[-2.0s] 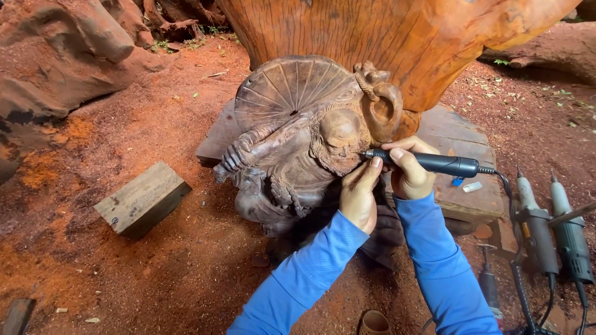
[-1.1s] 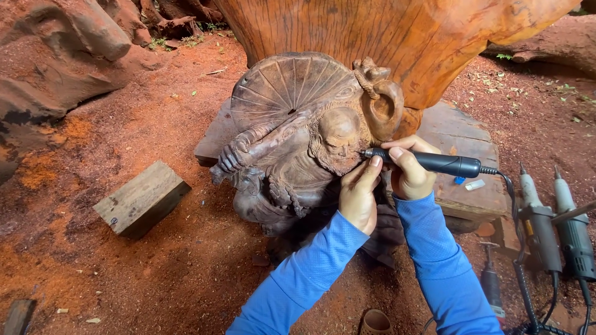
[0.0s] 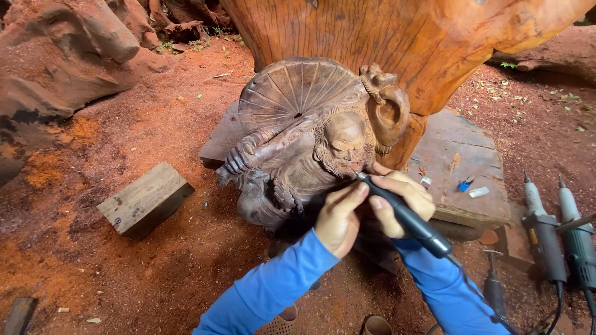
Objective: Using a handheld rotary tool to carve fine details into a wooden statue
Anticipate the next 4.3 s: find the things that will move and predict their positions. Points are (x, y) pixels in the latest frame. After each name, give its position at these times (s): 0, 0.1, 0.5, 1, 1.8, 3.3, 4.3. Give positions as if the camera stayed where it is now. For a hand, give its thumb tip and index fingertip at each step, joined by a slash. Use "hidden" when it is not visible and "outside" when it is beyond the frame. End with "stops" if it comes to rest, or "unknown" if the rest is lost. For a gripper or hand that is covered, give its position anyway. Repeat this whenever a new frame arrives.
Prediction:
black handheld rotary carving tool: (406, 216) (392, 213) (380, 211) (378, 212) (378, 212) (376, 213) (381, 214)
left hand: (367, 182)/(375, 179) (357, 178)/(366, 179) (349, 174)/(358, 179) (349, 172)/(357, 179) (348, 174)/(356, 180) (347, 174)/(355, 179) (355, 176)/(364, 179)
right hand: (371, 195)/(373, 180) (360, 192)/(363, 178) (347, 185)/(350, 174) (346, 185)/(348, 173) (345, 185)/(348, 174) (345, 188)/(350, 176) (352, 192)/(357, 179)

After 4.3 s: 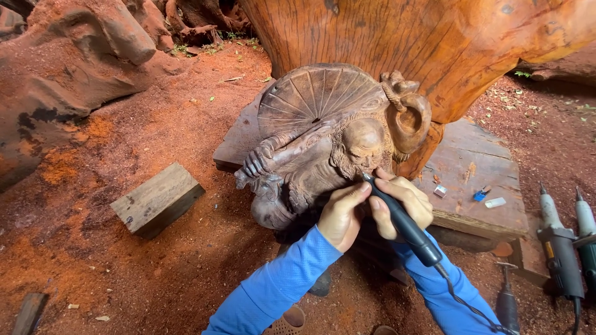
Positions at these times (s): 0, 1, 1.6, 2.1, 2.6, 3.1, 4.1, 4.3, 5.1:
black handheld rotary carving tool: (401, 220) (444, 188) (443, 189) (445, 189) (457, 222) (417, 243) (393, 220) stops
left hand: (375, 181)/(384, 184) (409, 166)/(411, 165) (409, 165)/(411, 164) (410, 165)/(413, 164) (418, 191)/(421, 187) (378, 204)/(391, 198) (365, 178)/(376, 182) stops
right hand: (372, 196)/(377, 184) (414, 172)/(408, 163) (413, 172)/(409, 164) (416, 173)/(410, 164) (426, 203)/(419, 187) (387, 221)/(389, 203) (367, 196)/(370, 181) stops

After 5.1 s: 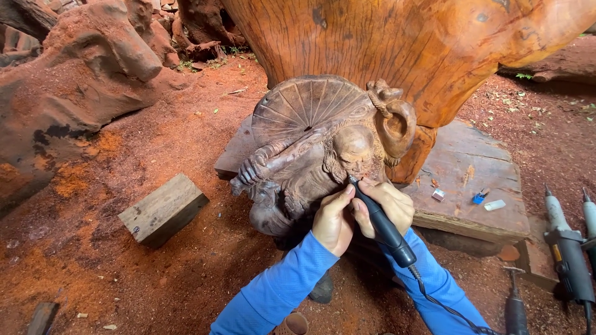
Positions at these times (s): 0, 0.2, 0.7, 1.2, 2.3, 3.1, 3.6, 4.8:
black handheld rotary carving tool: (381, 221) (381, 222) (381, 222) (380, 222) (381, 223) (382, 224) (382, 224) (430, 287)
left hand: (353, 183)/(364, 186) (354, 184)/(364, 185) (355, 182)/(365, 185) (354, 182)/(364, 186) (355, 183)/(365, 186) (357, 186)/(366, 189) (356, 184)/(366, 185) (403, 241)/(414, 239)
right hand: (355, 199)/(358, 185) (355, 199)/(359, 185) (355, 199)/(358, 185) (355, 200)/(359, 186) (355, 200)/(359, 186) (357, 201)/(361, 186) (356, 202)/(360, 186) (404, 273)/(409, 241)

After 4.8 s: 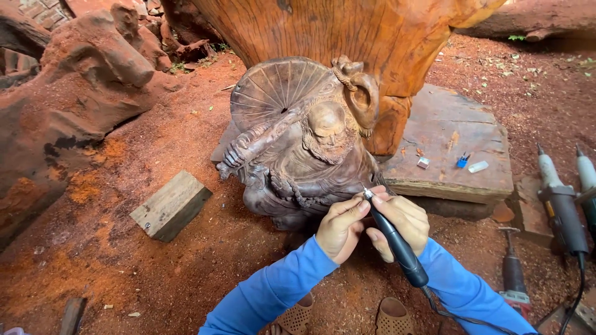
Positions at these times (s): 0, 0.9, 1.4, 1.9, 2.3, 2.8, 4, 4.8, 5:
black handheld rotary carving tool: (395, 238) (365, 196) (365, 195) (366, 194) (366, 195) (366, 201) (357, 197) stops
left hand: (371, 201)/(382, 198) (350, 161)/(358, 159) (352, 160)/(359, 156) (355, 159)/(361, 156) (355, 160)/(361, 156) (345, 170)/(349, 167) (337, 164)/(345, 164) stops
right hand: (370, 228)/(372, 199) (345, 182)/(351, 162) (345, 181)/(351, 161) (346, 181)/(353, 161) (346, 181)/(353, 162) (342, 188)/(347, 166) (334, 183)/(336, 162) stops

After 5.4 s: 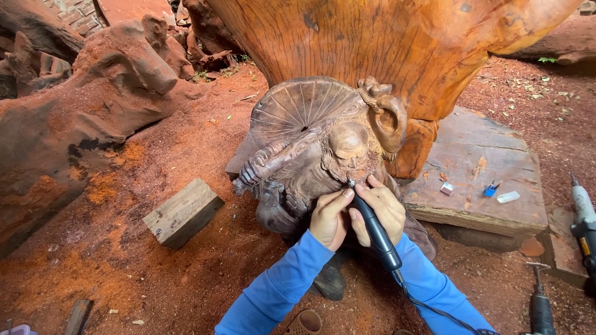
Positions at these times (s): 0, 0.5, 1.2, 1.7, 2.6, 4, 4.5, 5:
left hand: (356, 189)/(364, 190) (356, 188)/(365, 190) (356, 189)/(365, 188) (356, 190)/(364, 188) (357, 190)/(365, 190) (362, 191)/(368, 192) stops
right hand: (350, 209)/(355, 188) (351, 209)/(355, 188) (351, 209)/(355, 189) (350, 210)/(355, 188) (351, 210)/(356, 189) (356, 211)/(362, 190) (360, 216)/(369, 191) (354, 215)/(361, 190)

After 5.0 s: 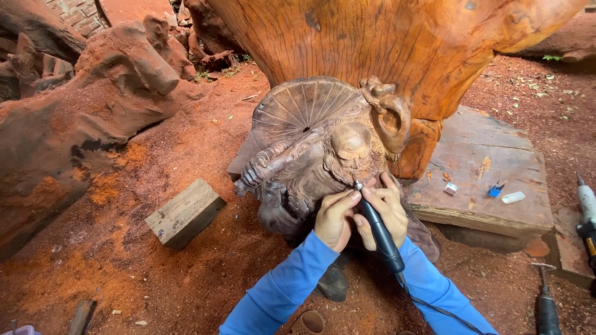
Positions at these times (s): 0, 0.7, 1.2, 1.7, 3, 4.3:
left hand: (367, 190)/(373, 190) (368, 193)/(374, 192) (376, 188)/(382, 186) (375, 189)/(382, 188) (368, 189)/(375, 191) (378, 186)/(385, 185)

